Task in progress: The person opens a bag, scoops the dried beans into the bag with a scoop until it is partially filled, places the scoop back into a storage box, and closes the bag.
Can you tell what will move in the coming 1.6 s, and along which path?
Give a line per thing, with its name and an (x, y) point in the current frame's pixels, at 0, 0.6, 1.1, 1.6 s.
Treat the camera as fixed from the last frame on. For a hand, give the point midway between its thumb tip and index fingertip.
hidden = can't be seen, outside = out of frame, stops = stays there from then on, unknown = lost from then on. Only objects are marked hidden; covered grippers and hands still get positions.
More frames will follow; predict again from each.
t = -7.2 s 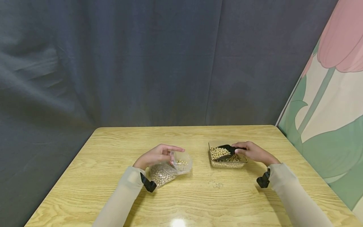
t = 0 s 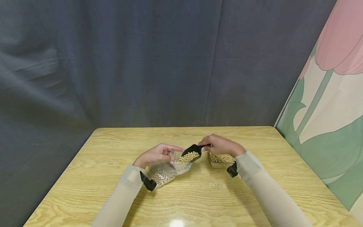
black plastic scoop: (192, 153) (191, 151) (191, 148) (192, 145)
left hand: (182, 155) (182, 153) (181, 150) (181, 147)
right hand: (203, 148) (203, 146) (203, 142) (204, 139)

